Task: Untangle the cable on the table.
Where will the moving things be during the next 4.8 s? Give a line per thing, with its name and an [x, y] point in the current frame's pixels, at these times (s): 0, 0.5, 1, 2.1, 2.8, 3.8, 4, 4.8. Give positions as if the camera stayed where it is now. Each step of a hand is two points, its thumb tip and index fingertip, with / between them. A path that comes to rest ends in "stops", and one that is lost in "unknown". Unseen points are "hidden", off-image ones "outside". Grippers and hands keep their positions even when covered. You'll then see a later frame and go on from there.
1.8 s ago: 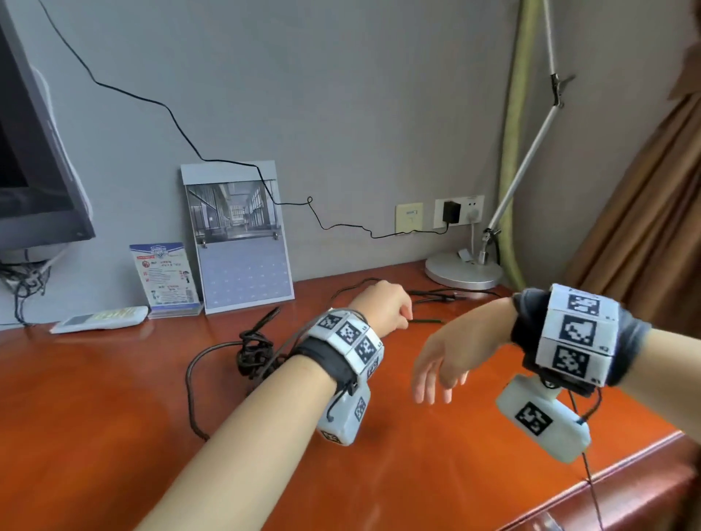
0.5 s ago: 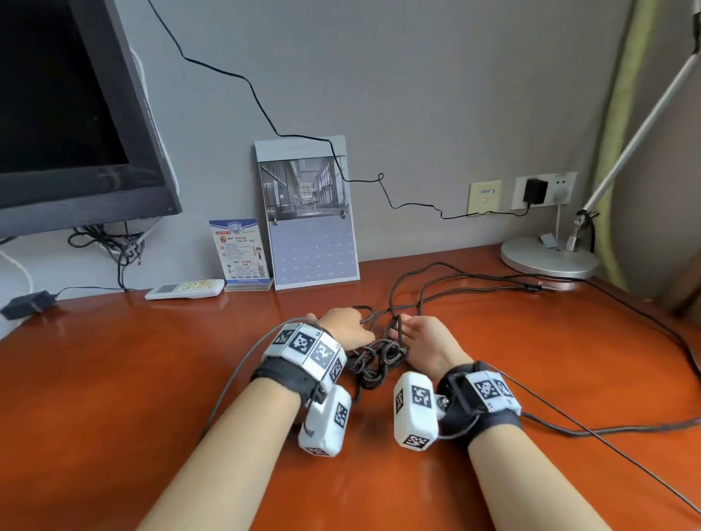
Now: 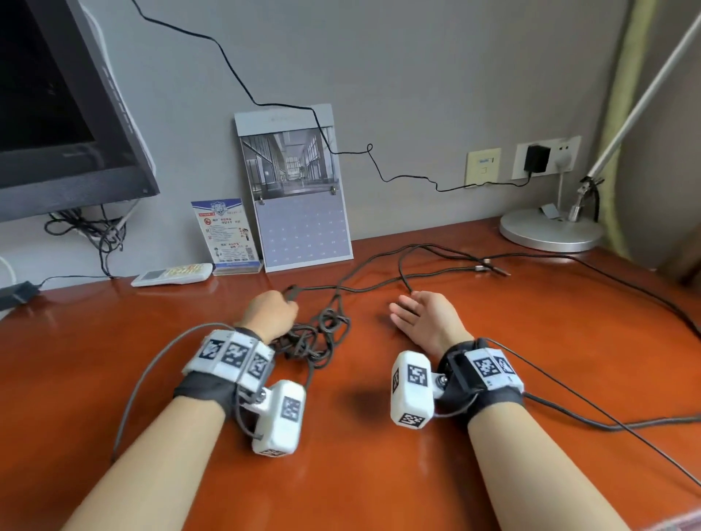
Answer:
long tangled black cable: [314, 336] [216, 342] [239, 349] [253, 364] [259, 339] [302, 346] [315, 333] [294, 350]
left hand: [288, 304]/[282, 317] [175, 324]/[166, 335] [200, 324]/[199, 340] [214, 332]/[233, 338] [187, 323]/[196, 326] [204, 355]/[205, 361] [123, 355]/[126, 349] [233, 342]/[244, 353]
right hand: [410, 297]/[404, 292] [409, 298]/[400, 283] [364, 306]/[361, 303] [278, 365]/[265, 350] [296, 337]/[274, 329] [333, 332]/[321, 329] [350, 320]/[337, 316] [337, 344]/[321, 339]

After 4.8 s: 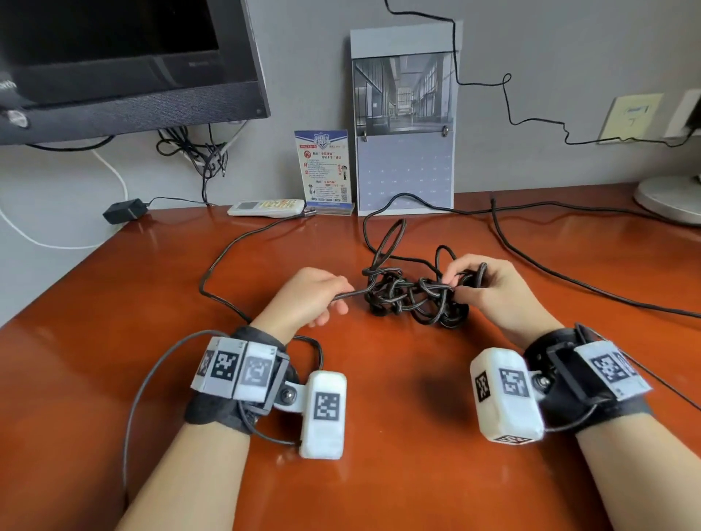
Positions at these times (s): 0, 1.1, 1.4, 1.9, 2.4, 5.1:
long tangled black cable: [411, 296] [380, 332] [394, 338] [418, 324] [409, 344] [385, 360]
left hand: [348, 277]/[357, 290] [353, 285]/[363, 289] [364, 300]/[399, 276] [372, 299]/[371, 300] [381, 296]/[384, 303] unknown
right hand: [455, 296]/[446, 288] [426, 284]/[412, 290] [396, 276]/[394, 297] [474, 279]/[455, 275] [438, 276]/[447, 299] [442, 257]/[434, 258]

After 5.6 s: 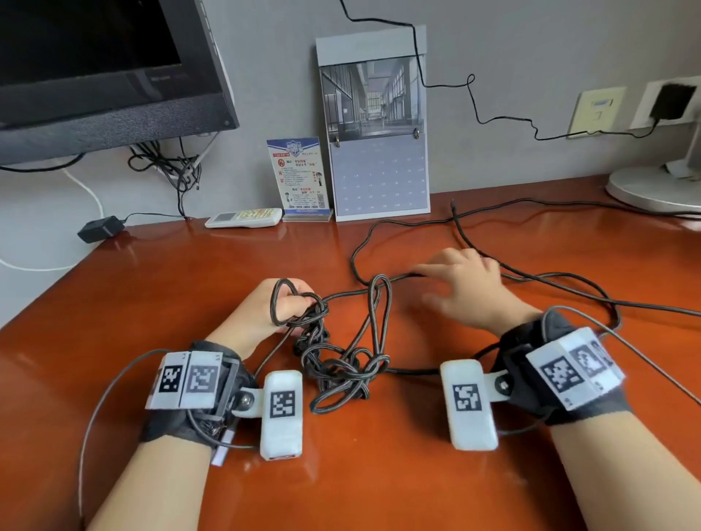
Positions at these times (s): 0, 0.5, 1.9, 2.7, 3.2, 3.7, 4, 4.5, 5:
long tangled black cable: [342, 359] [364, 374] [360, 364] [359, 366] [348, 359] [351, 374] [364, 372] [358, 377] [363, 372]
right hand: [425, 288]/[411, 259] [384, 292]/[398, 306] [429, 270]/[426, 277] [367, 301]/[407, 326] [380, 278]/[379, 283] [388, 306]/[399, 318] [393, 304]/[393, 314] [348, 314]/[346, 322] [368, 306]/[359, 314]

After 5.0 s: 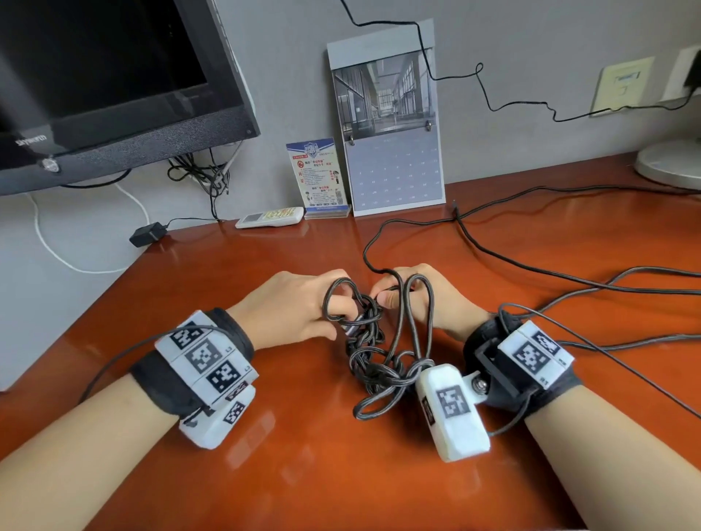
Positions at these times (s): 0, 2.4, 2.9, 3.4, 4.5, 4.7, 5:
long tangled black cable: [376, 353] [337, 299] [324, 281] [312, 265] [354, 302] [361, 293] [361, 290]
right hand: [380, 293]/[372, 300] [385, 308]/[373, 304] [433, 273]/[409, 250] [349, 292]/[355, 298] [348, 284]/[346, 278] [357, 268]/[362, 269] [382, 239]/[377, 245]

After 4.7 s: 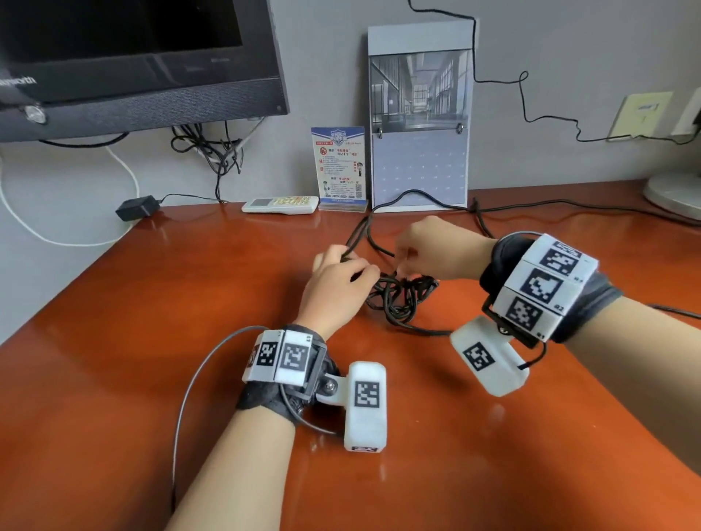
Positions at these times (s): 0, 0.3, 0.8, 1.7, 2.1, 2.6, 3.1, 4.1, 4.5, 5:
long tangled black cable: [398, 293] [400, 291] [404, 294] [403, 309] [400, 313] [402, 317] [403, 312] [399, 302] [398, 317] [397, 319]
left hand: [374, 262]/[377, 281] [365, 267]/[365, 294] [368, 274]/[363, 297] [372, 278]/[364, 295] [374, 280]/[373, 303] [377, 287]/[366, 308] [383, 285]/[380, 311] [371, 278]/[360, 295] [376, 288]/[360, 306] [377, 289]/[369, 310]
right hand: [397, 267]/[401, 269] [424, 239]/[418, 245] [448, 210]/[456, 218] [452, 210]/[423, 199] [399, 270]/[357, 260] [418, 218]/[411, 216] [471, 202]/[449, 192] [424, 223]/[411, 227] [544, 161]/[534, 164] [395, 292]/[382, 300]

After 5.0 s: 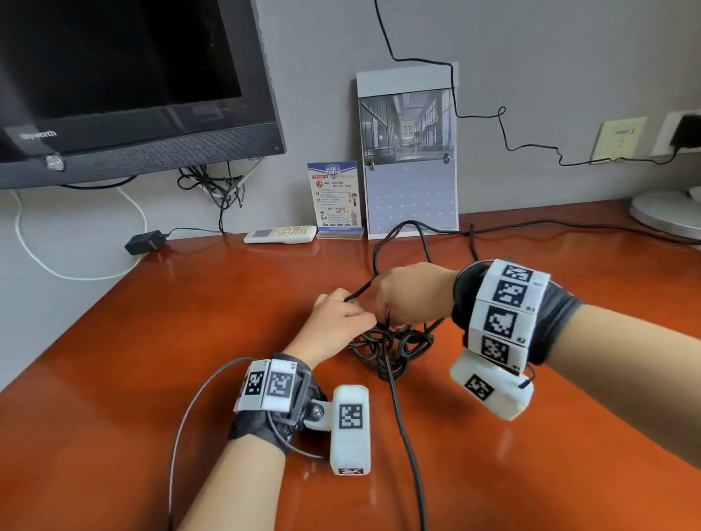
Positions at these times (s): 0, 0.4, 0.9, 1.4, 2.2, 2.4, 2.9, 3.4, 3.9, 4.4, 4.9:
long tangled black cable: [391, 344] [392, 343] [394, 343] [393, 347] [392, 347] [389, 345] [391, 348] [390, 357] [388, 354] [384, 363] [387, 362]
left hand: [371, 315]/[363, 336] [368, 315]/[353, 331] [368, 316]/[354, 330] [369, 319]/[357, 335] [370, 320]/[368, 339] [370, 310]/[370, 305] [368, 373]/[374, 329] [372, 363]/[376, 342] [367, 356]/[373, 333] [364, 362]/[361, 340] [374, 368]/[377, 349]
right hand: [388, 317]/[377, 325] [395, 277]/[392, 272] [412, 280]/[385, 282] [415, 277]/[406, 271] [402, 299]/[385, 303] [400, 305]/[380, 306] [398, 309]/[391, 318] [393, 336]/[386, 338] [399, 331]/[386, 331] [374, 350]/[374, 341] [386, 357]/[385, 346]

